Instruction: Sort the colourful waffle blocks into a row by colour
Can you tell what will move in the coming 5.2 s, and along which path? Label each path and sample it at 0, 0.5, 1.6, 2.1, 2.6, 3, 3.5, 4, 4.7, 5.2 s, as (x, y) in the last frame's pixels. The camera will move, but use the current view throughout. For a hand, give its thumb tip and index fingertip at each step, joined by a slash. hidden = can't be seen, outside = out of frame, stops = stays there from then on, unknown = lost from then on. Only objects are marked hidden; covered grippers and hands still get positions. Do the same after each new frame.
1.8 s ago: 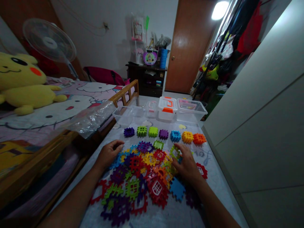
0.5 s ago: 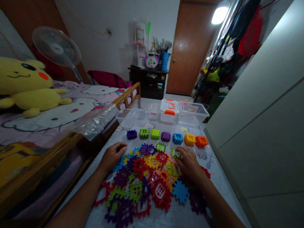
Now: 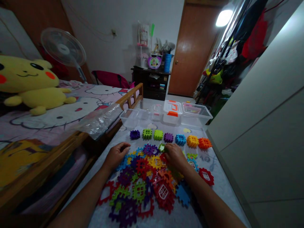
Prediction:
green waffle frame block: (162, 148) (169, 150) (155, 137) (146, 132) stops
blue waffle block with white window: (192, 165) (192, 165) (192, 165) (192, 165) (192, 165) (192, 166) (191, 169) (183, 166) (181, 158) (181, 158)
right hand: (166, 154)/(164, 152) (174, 146)/(170, 146) (154, 143)/(154, 134) (146, 136)/(147, 129) (182, 144)/(180, 138) (180, 175)/(179, 174) (193, 180)/(186, 171) (184, 173)/(180, 170) (190, 177)/(190, 178) (190, 189)/(182, 175)

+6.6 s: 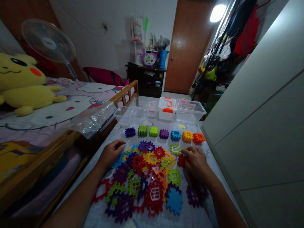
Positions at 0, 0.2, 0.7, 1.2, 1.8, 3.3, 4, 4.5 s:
green waffle block with white window: (175, 149) (175, 149) (175, 149) (175, 149) (175, 149) (175, 148) (164, 136) (152, 128)
small orange waffle piece: (184, 154) (184, 155) (190, 157) (188, 158) hidden hidden (183, 157) hidden
right hand: (187, 160)/(180, 151) (190, 161)/(184, 157) (191, 160)/(187, 158) (189, 159)/(188, 160) (180, 176)/(176, 171) (175, 155)/(173, 146) (164, 142)/(163, 132) (153, 133)/(153, 127)

